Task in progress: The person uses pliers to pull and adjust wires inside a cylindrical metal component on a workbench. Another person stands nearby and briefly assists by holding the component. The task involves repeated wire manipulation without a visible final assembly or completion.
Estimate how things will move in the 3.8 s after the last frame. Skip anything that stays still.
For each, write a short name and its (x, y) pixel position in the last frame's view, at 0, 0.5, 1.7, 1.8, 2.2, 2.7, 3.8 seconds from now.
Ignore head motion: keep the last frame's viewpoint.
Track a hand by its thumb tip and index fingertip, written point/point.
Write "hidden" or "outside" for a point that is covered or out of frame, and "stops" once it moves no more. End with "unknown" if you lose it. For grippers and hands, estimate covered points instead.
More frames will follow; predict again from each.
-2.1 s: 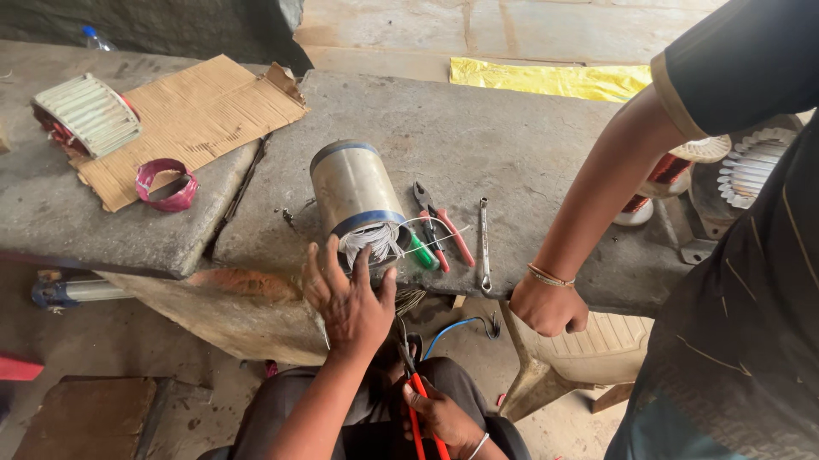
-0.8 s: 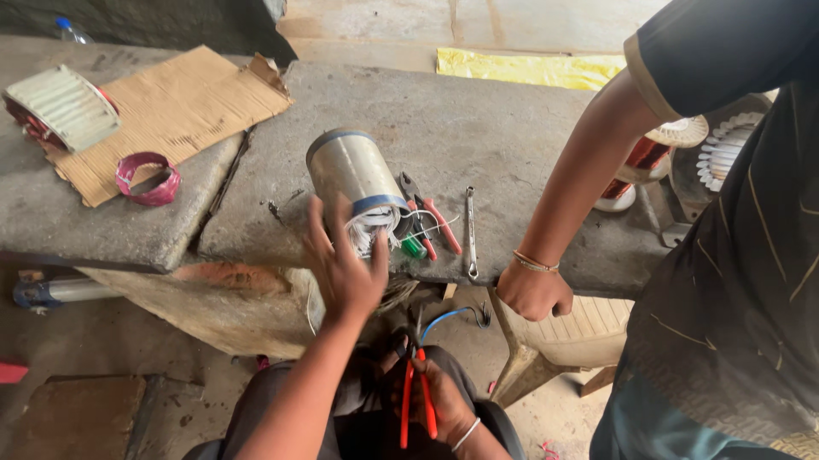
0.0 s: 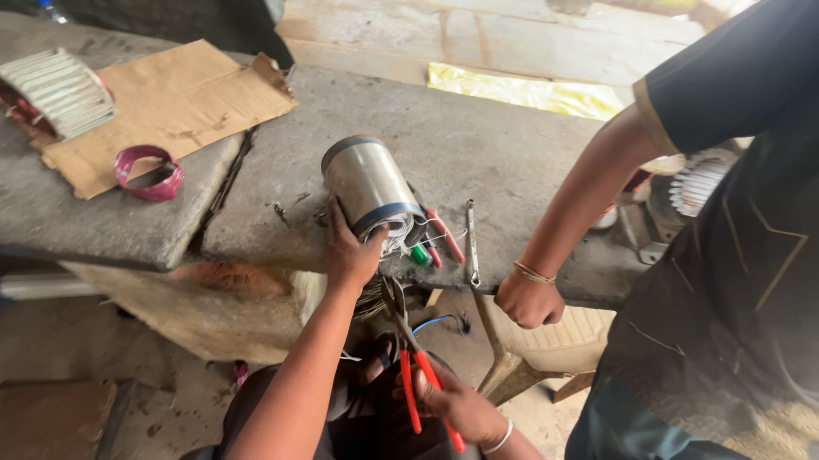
large cutting pliers with long orange-red handles: (417, 359) (418, 310) (417, 311) stops
right hand: (421, 382)/(408, 362) (412, 324)/(407, 308) (414, 323)/(405, 304) (418, 318)/(402, 312) (397, 318)/(401, 295) (391, 327)/(398, 325) (406, 302)/(396, 316)

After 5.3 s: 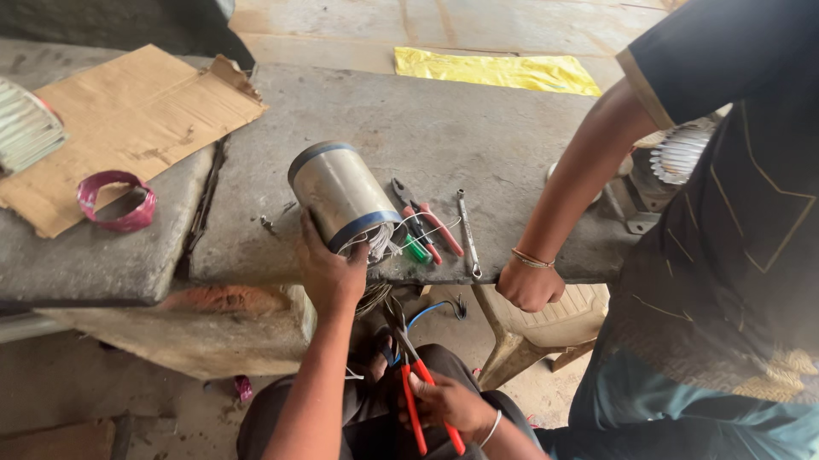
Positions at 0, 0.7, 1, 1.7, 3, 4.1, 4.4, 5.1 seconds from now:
steel cylindrical motor stator with blue bands and white wires: (343, 199) (350, 193) (334, 198) (356, 189) (353, 189) (364, 190) stops
large cutting pliers with long orange-red handles: (417, 374) (419, 363) (416, 363) (421, 363) (421, 366) (410, 306) (407, 298) (396, 300)
left hand: (366, 242)/(303, 209) (347, 237)/(295, 192) (352, 262)/(311, 233) (383, 262)/(377, 237) (368, 223)/(312, 186) (381, 224)/(331, 189) (375, 223)/(331, 186) (375, 217)/(329, 181)
right hand: (416, 375)/(401, 381) (413, 357)/(399, 373) (409, 358)/(398, 372) (411, 355)/(396, 369) (417, 368)/(401, 371) (406, 293)/(385, 319) (398, 281)/(384, 310) (384, 286)/(379, 305)

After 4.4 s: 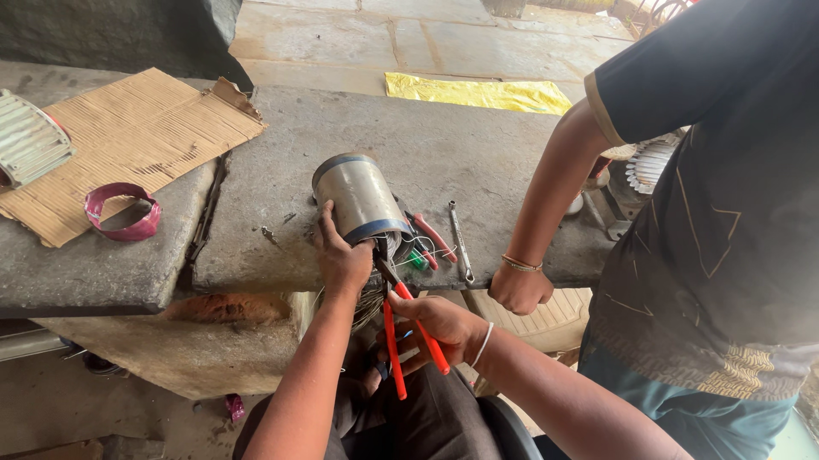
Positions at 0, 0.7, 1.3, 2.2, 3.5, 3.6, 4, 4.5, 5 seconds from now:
steel cylindrical motor stator with blue bands and white wires: (360, 204) (358, 203) (356, 203) (356, 205) (339, 205) (342, 204) (340, 206) (342, 206) (349, 205)
large cutting pliers with long orange-red handles: (402, 307) (391, 310) (390, 307) (385, 307) (400, 390) stops
left hand: (370, 236)/(327, 200) (370, 230)/(325, 195) (368, 233)/(324, 197) (364, 235)/(322, 195) (339, 242)/(296, 215) (340, 243)/(297, 216) (373, 281)/(362, 245) (368, 280)/(354, 249) (375, 277)/(379, 252)
right hand: (393, 290)/(379, 320) (379, 295)/(375, 316) (377, 291)/(375, 315) (366, 293)/(364, 310) (385, 388)/(378, 393) (386, 387)/(378, 391) (380, 395)/(374, 396) (384, 396)/(380, 404) (387, 387)/(382, 399)

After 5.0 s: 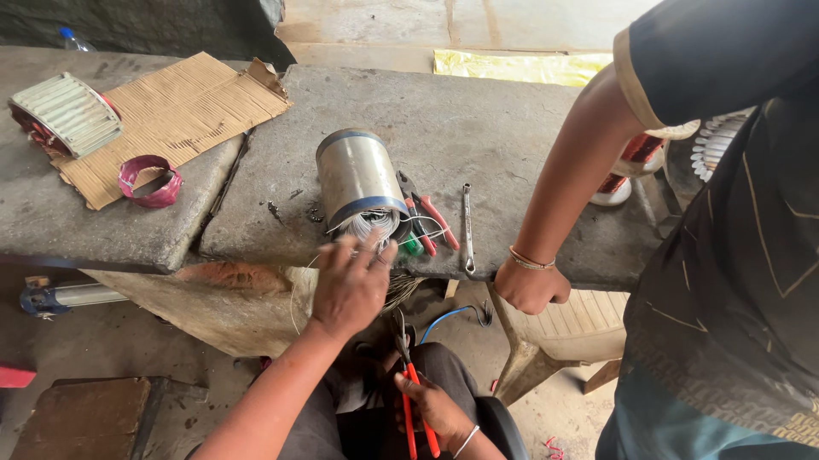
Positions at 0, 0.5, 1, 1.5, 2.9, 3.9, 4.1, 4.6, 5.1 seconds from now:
large cutting pliers with long orange-red handles: (411, 379) (411, 373) (412, 374) (414, 370) (427, 309) (414, 292) (413, 293) (421, 284) (416, 281)
left hand: (384, 260)/(387, 234) (371, 219)/(338, 176) (378, 228)/(328, 164) (380, 223)/(350, 172) (383, 223)/(341, 176) (376, 252)/(357, 192) (357, 243)/(354, 195) (393, 273)/(416, 269) (394, 306)/(382, 286)
right hand: (395, 371)/(392, 382) (400, 374)/(387, 375) (400, 373)/(387, 379) (398, 368)/(389, 372) (435, 310)/(411, 314) (406, 272)/(393, 305) (397, 282)/(394, 300) (409, 266)/(394, 288) (407, 270)/(401, 292)

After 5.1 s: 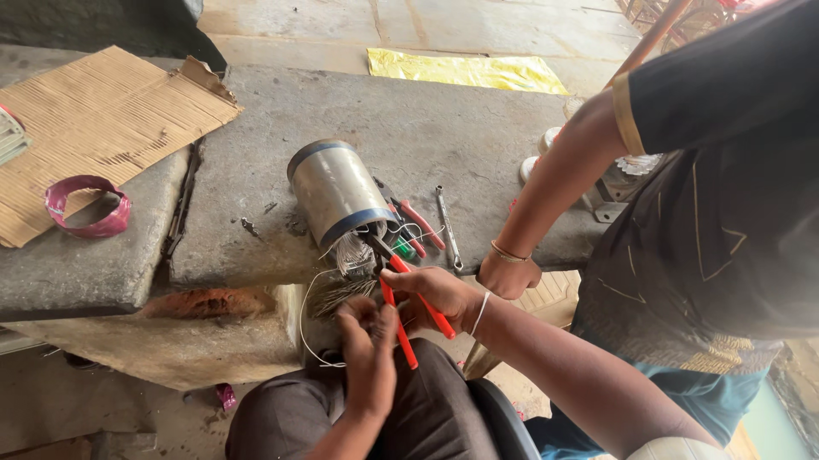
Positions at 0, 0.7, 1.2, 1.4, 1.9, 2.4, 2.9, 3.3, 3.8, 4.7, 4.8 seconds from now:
large cutting pliers with long orange-red handles: (401, 281) (411, 273) (418, 262) (420, 271) (417, 277) (405, 285) (411, 286) (409, 284) (406, 291) (413, 318) (436, 352)
left hand: (390, 308)/(368, 290) (399, 302)/(403, 298) (445, 314)/(424, 277) (382, 249)/(377, 247) (389, 182)/(382, 189) (368, 172)/(363, 198) (371, 180)/(366, 192) (374, 180)/(368, 194) (372, 179)/(366, 190) (357, 179)/(359, 192) (350, 181)/(355, 196)
right hand: (388, 272)/(383, 293) (403, 250)/(401, 255) (420, 272)/(405, 289) (421, 278)/(402, 288) (419, 279)/(403, 299) (403, 287)/(398, 313) (410, 287)/(403, 302) (411, 285)/(406, 307) (399, 294)/(386, 295) (421, 340)/(410, 350) (450, 370)/(431, 364)

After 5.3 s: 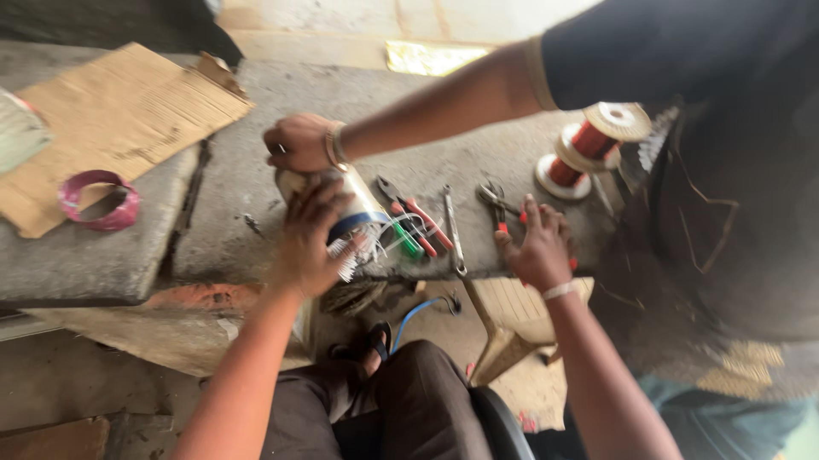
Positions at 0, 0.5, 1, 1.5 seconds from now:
left hand: (357, 231)/(349, 198) (353, 228)/(344, 200) (348, 220)/(302, 195) (341, 237)/(293, 197)
right hand: (497, 232)/(528, 191) (635, 324)/(628, 316) (658, 303)/(639, 312) (419, 322)/(427, 321)

